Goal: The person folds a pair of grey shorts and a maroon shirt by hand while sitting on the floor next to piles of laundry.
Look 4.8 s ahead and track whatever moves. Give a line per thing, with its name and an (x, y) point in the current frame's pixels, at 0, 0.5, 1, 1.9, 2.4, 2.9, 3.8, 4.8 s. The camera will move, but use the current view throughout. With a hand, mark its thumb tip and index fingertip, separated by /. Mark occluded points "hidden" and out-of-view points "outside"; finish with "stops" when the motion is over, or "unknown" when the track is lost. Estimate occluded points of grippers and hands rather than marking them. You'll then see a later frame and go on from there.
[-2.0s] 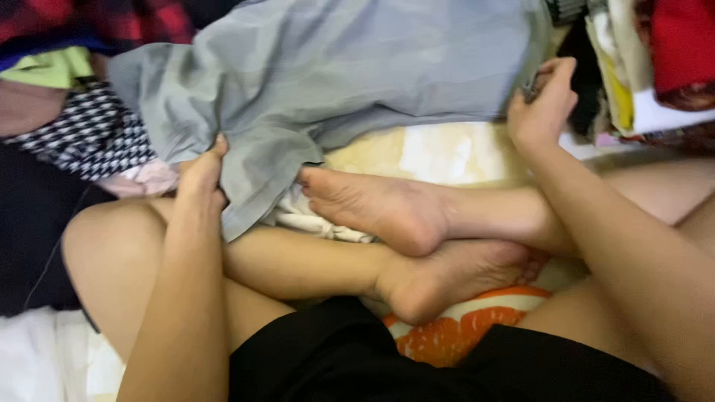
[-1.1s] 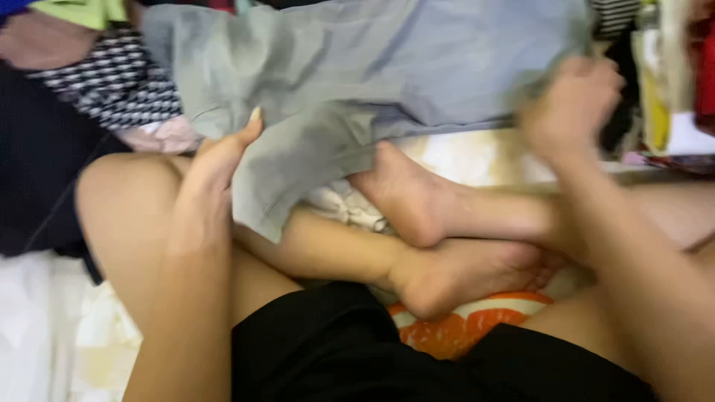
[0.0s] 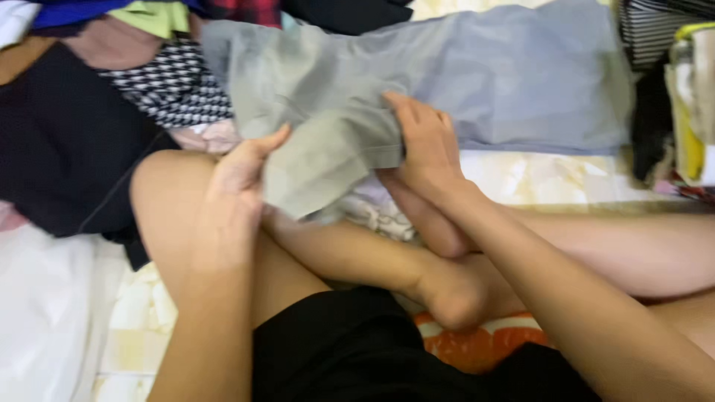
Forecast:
grey buttoned garment: (402, 89) (406, 98) (407, 97) (413, 94) (414, 99) (410, 101) (416, 99) (416, 94)
left hand: (293, 127)/(305, 141) (283, 145)/(265, 143) (247, 157)/(271, 113) (250, 141)/(250, 124) (249, 136)/(246, 142) (245, 142)/(244, 135) (274, 101)/(264, 91) (263, 99)/(260, 101)
right hand: (392, 168)/(387, 101) (392, 172)/(363, 162) (368, 141)/(364, 129) (355, 158)/(367, 140) (391, 156)/(403, 158) (352, 159)/(364, 131) (392, 140)/(393, 134) (396, 148)/(395, 136)

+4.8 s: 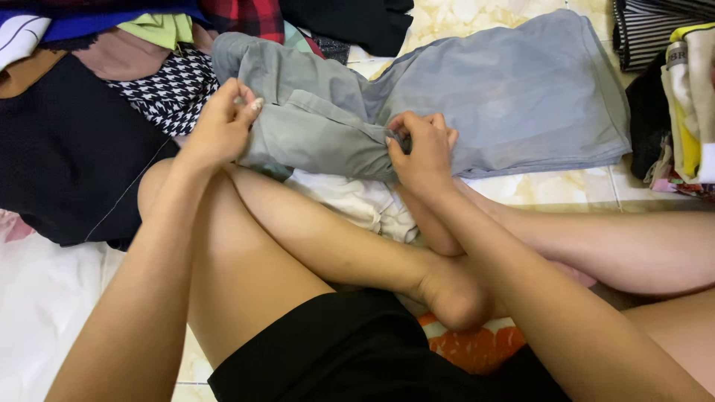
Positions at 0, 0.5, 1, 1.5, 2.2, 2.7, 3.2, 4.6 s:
grey buttoned garment: (411, 98) (413, 100) (414, 97) (412, 95) (402, 110) (401, 109) (453, 105) (485, 109)
left hand: (261, 106)/(258, 108) (273, 88)/(274, 96) (278, 124)/(279, 135) (282, 110)/(271, 141) (242, 125)/(238, 119) (282, 135)/(265, 96) (374, 22)/(370, 22) (380, 108)/(360, 127)
right hand: (393, 151)/(391, 139) (392, 150)/(391, 139) (389, 145)/(395, 128) (383, 146)/(400, 128) (284, 169)/(262, 97) (306, 142)/(262, 82) (391, 135)/(386, 139) (432, 81)/(443, 47)

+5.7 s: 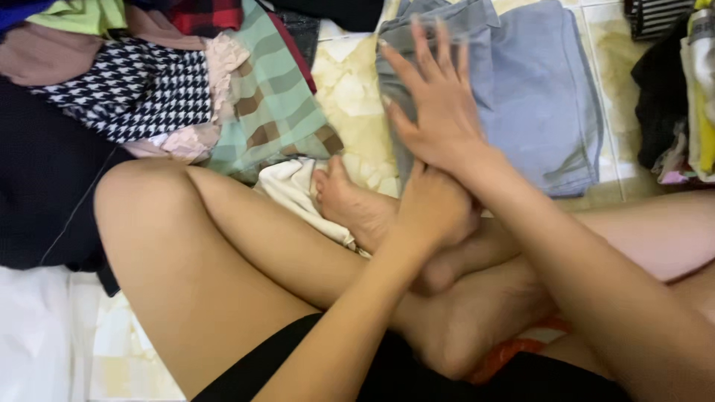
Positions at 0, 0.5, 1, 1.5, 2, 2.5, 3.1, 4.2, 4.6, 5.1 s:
grey buttoned garment: (497, 103) (503, 93) (476, 96) (496, 98) (501, 109) (500, 104) (525, 87) (473, 132) stops
left hand: (481, 203)/(470, 180) (477, 209)/(481, 185) (437, 153)/(418, 101) (554, 189)/(528, 115) (451, 144)/(431, 151) (464, 160)/(440, 155) (506, 199)/(489, 187) (384, 157)/(356, 156) (387, 80)/(379, 95) (414, 82)/(419, 59)
right hand: (407, 101)/(400, 48) (414, 77)/(424, 35) (405, 53)/(420, 15) (576, 58)/(534, 85) (520, 101)/(545, 96) (520, 140)/(585, 99) (582, 135)/(622, 100) (609, 136)/(600, 146) (578, 80)/(598, 108) (588, 96)/(616, 60)

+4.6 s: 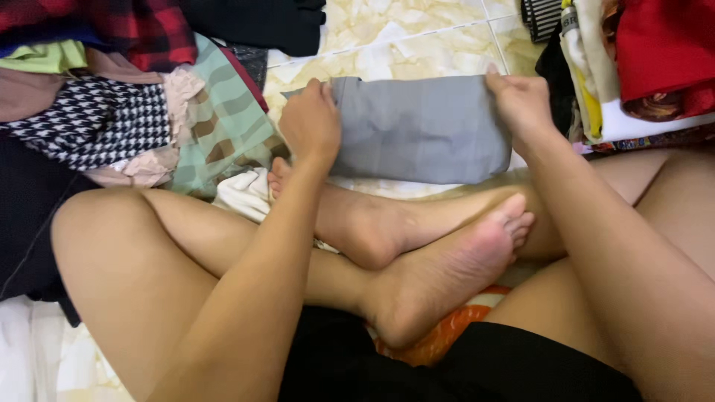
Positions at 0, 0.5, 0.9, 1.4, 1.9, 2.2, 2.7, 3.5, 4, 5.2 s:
grey buttoned garment: (413, 128) (410, 127) (412, 129) (437, 123) (450, 114) (451, 110) (454, 111) (461, 111) (465, 104) (465, 113)
left hand: (326, 92)/(322, 106) (345, 89)/(347, 69) (404, 124)/(396, 93) (355, 124)/(318, 144) (382, 143)/(351, 137) (378, 134)/(362, 131) (376, 145)/(365, 107) (399, 153)/(386, 122) (398, 169)/(420, 130) (416, 161)/(431, 146)
right hand: (487, 76)/(506, 97) (496, 88)/(510, 56) (398, 121)/(427, 89) (427, 118)/(435, 82) (382, 153)/(402, 148) (390, 163)/(408, 146) (386, 147)/(423, 139) (416, 132)/(431, 111) (448, 140)/(457, 134) (463, 108)/(452, 89)

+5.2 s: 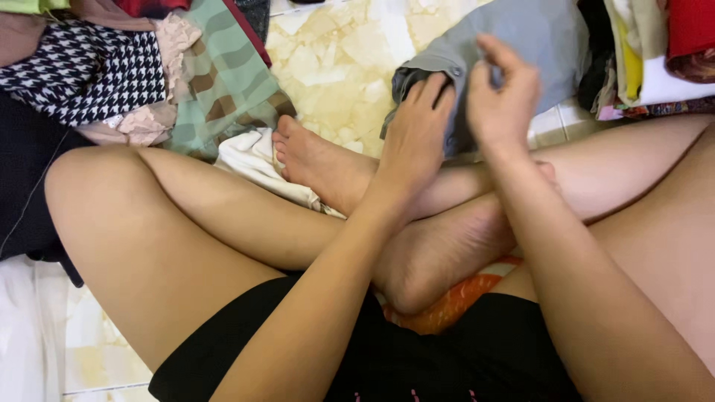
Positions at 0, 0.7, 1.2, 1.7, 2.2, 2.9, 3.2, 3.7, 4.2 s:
grey buttoned garment: (489, 69) (496, 75) (494, 76) (493, 77) (491, 83) (502, 70) (491, 76) (449, 100) (438, 103)
left hand: (431, 123)/(449, 106) (386, 126)/(393, 111) (381, 110)/(388, 104) (373, 111)/(379, 102) (372, 114)/(380, 104) (375, 95)/(383, 84) (438, 70)/(452, 36) (430, 91)/(442, 57) (396, 68)/(385, 42)
right hand: (488, 64)/(477, 41) (476, 75)/(489, 14) unknown

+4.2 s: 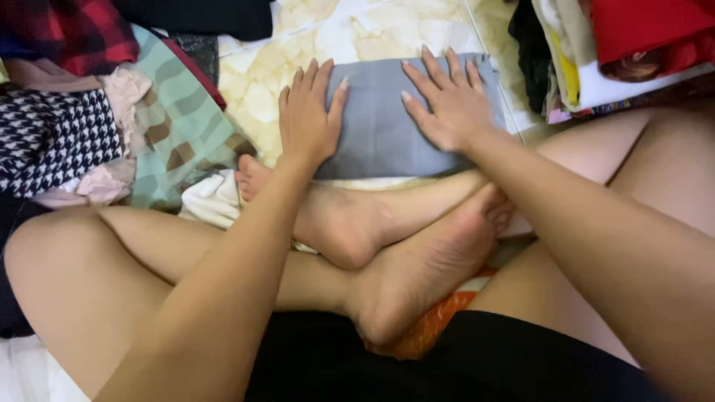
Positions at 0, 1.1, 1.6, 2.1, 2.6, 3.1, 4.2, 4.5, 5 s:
left hand: (345, 91)/(332, 66) (302, 84)/(330, 75) (301, 75)/(307, 70) (381, 94)/(369, 71) stops
right hand: (405, 99)/(406, 67) (418, 90)/(408, 70) (420, 90)/(410, 70) (418, 92)/(409, 70) (418, 92)/(410, 71) (418, 91)/(410, 69) (417, 91)/(410, 69) (417, 89)/(409, 68) (413, 95)/(411, 61)

